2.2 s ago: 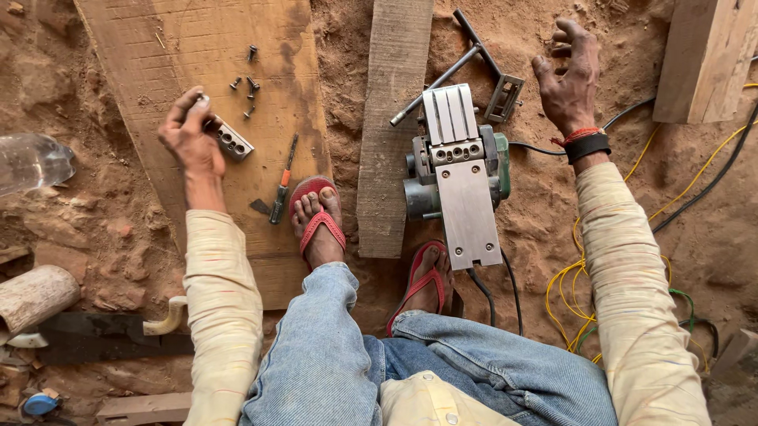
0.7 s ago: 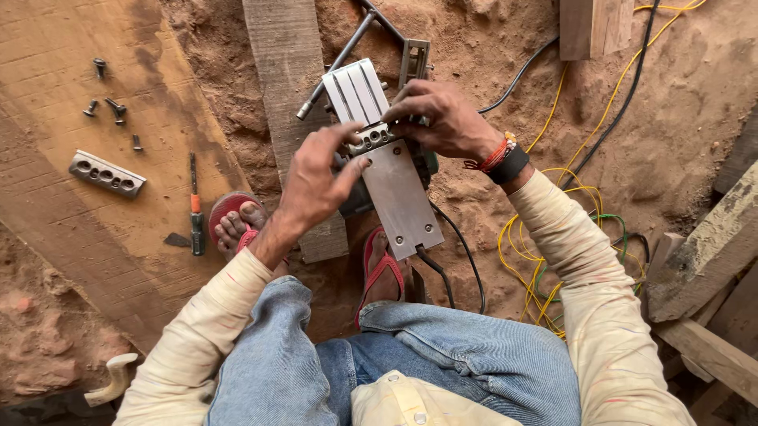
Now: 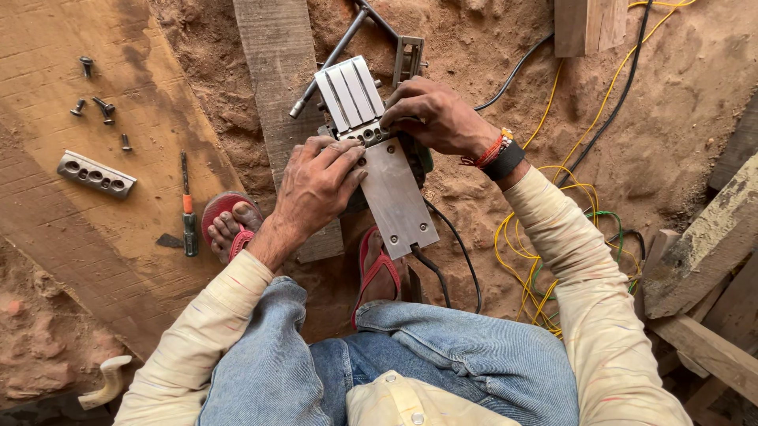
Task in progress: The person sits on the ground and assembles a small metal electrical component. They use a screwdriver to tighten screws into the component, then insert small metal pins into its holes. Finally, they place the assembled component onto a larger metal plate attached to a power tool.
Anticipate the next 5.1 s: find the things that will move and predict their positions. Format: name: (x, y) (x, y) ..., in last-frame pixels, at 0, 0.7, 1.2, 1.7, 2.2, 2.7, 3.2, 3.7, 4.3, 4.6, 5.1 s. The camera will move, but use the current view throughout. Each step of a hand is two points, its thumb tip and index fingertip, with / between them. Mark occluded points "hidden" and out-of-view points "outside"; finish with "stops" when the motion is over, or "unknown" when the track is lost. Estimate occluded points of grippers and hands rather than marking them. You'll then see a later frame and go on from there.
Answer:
dark metal bolt: (86, 65) (86, 65) (86, 65) (86, 65) (86, 65) (90, 66) (311, 118) (353, 133) (355, 136) (354, 134) hidden
left hand: (363, 174)/(359, 146) (360, 171)/(358, 149) (361, 170)/(357, 150) (360, 170)/(357, 150) (364, 170)/(362, 152) (96, 35)/(84, 15) (306, 111)/(303, 105) (346, 141)/(346, 134) (352, 140)/(351, 131) stops
right hand: (388, 129)/(378, 123) (395, 134)/(381, 126) (383, 131)/(395, 125) (372, 132)/(393, 118) (380, 127)/(391, 109) (380, 127)/(391, 113) (368, 127)/(385, 114) (367, 128)/(382, 116) (370, 128)/(374, 113) (371, 127)/(385, 120) (370, 132)/(371, 117)

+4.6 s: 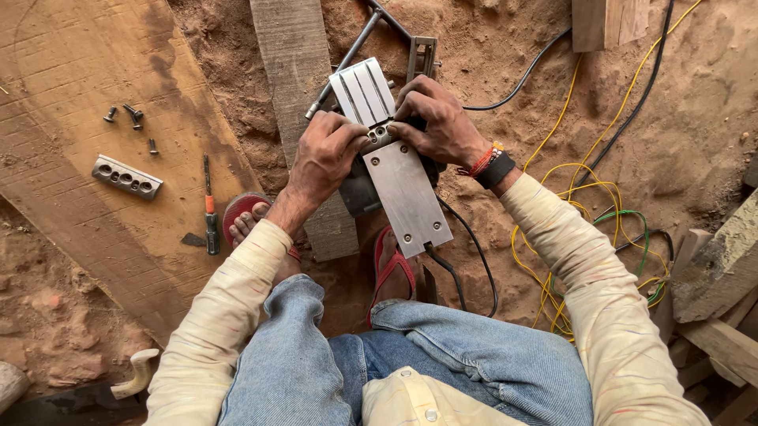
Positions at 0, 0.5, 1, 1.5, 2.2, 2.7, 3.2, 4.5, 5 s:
left hand: (369, 140)/(362, 132) (368, 141)/(367, 133) (368, 144)/(365, 135) (379, 141)/(377, 128) (370, 140)/(377, 133) (369, 141)/(361, 129) (369, 141)/(373, 131) (369, 136)/(367, 131) (371, 142)/(363, 131)

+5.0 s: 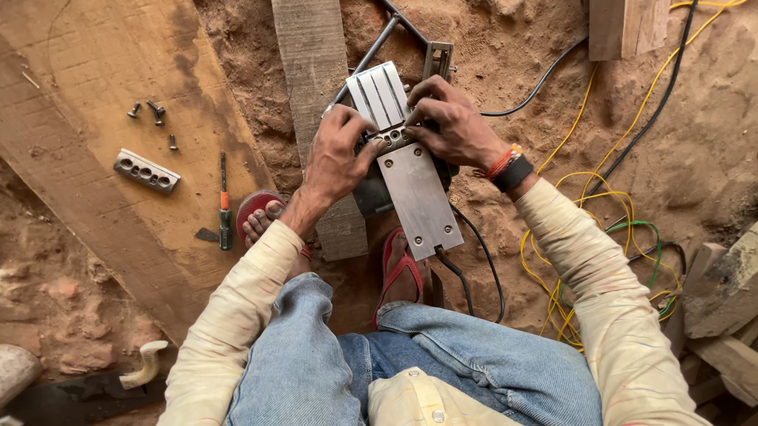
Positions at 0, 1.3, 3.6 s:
right hand: (396, 131)/(411, 122) (406, 126)/(424, 117) outside

